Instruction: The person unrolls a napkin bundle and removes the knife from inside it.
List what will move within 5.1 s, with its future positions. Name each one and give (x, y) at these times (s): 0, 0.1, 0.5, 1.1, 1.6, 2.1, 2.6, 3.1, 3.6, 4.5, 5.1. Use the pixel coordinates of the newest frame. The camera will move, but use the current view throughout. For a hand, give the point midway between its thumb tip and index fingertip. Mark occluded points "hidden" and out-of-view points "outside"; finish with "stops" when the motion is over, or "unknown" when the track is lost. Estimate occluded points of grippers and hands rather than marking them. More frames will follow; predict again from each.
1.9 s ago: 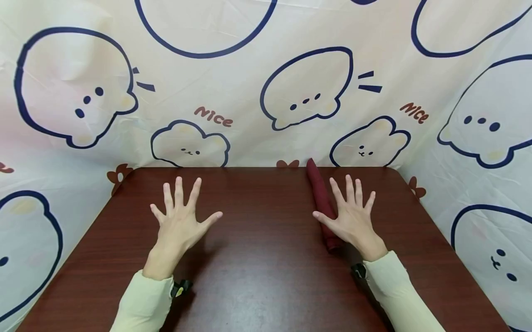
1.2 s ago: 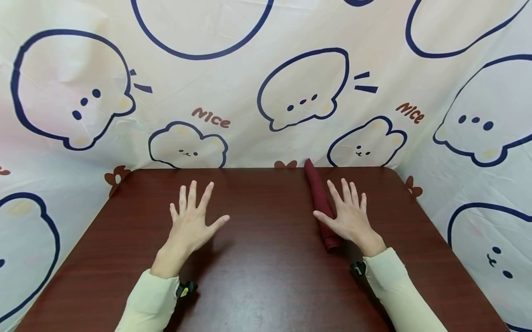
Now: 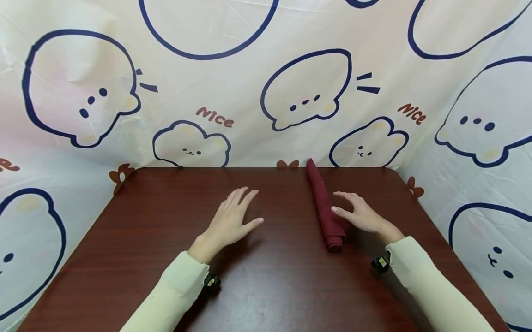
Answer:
left hand: (255, 205) (259, 206) (272, 208) (301, 216) (317, 221) (328, 225) (331, 226) (329, 229) (324, 228) (311, 230) (315, 224)
right hand: (328, 201) (329, 202) (331, 202) (335, 205) (338, 213) (337, 215) (339, 217) (336, 221) (333, 228) stops

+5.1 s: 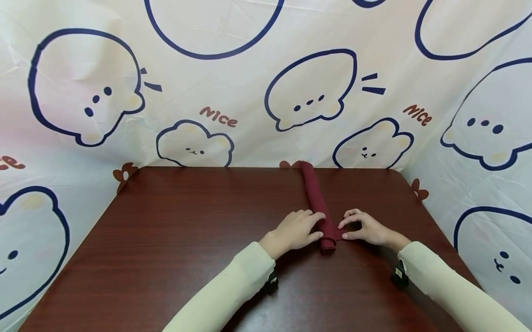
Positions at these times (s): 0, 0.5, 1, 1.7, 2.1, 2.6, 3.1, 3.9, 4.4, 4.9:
dark red cloth napkin: (318, 207) (316, 201) (314, 202) (311, 207) (310, 210) (307, 212) stops
left hand: (318, 225) (333, 221) (326, 227) (317, 228) (310, 228) (301, 228) (297, 230) (299, 226) (315, 221) (314, 224)

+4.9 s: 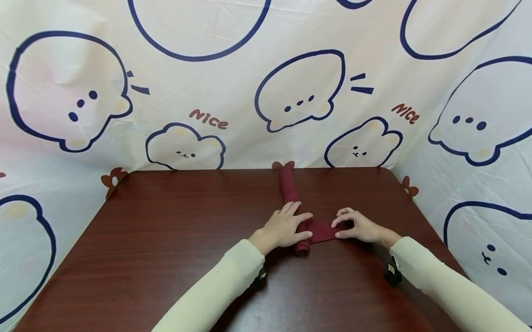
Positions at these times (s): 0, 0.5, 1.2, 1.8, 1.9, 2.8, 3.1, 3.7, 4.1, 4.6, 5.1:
dark red cloth napkin: (299, 214) (296, 215) (293, 215) (292, 217) (291, 216) stops
left hand: (307, 224) (299, 227) (292, 226) (285, 225) (284, 225) (278, 225) (278, 225) (278, 225) (283, 220) (294, 219) (286, 224)

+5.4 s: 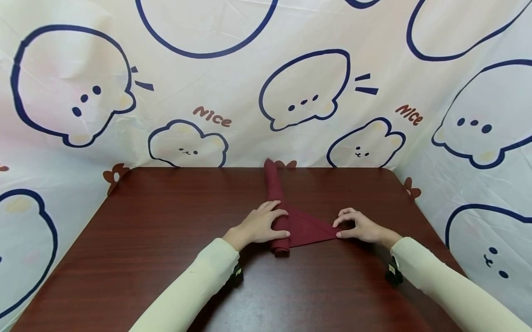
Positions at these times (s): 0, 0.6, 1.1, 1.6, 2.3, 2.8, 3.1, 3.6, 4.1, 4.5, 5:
left hand: (284, 223) (274, 224) (271, 223) (268, 223) (266, 223) (271, 219) (280, 225) (279, 233) (270, 231) unknown

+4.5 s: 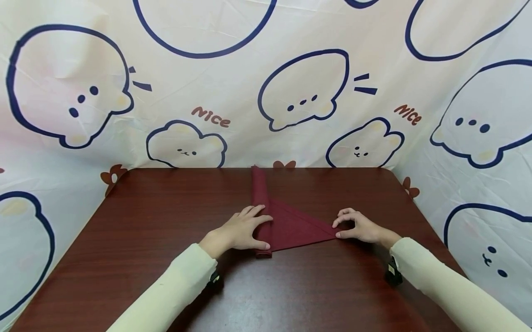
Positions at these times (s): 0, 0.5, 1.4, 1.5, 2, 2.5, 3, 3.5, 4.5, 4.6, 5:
dark red cloth napkin: (278, 220) (277, 221) (276, 221) (275, 221) (274, 220) (274, 220) (274, 221) (274, 221) (271, 221) stops

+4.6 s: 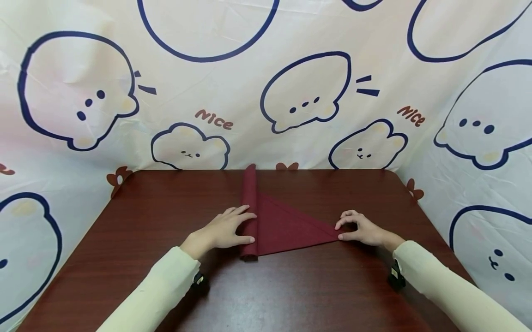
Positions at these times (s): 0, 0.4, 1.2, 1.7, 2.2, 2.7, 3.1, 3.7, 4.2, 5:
dark red cloth napkin: (272, 222) (269, 223) (269, 223) (269, 222) (269, 223) (268, 223) (265, 222) (262, 223) stops
left hand: (250, 228) (240, 228) (239, 228) (247, 224) (256, 226) (251, 231) (244, 230) (233, 228) (224, 229) (226, 225)

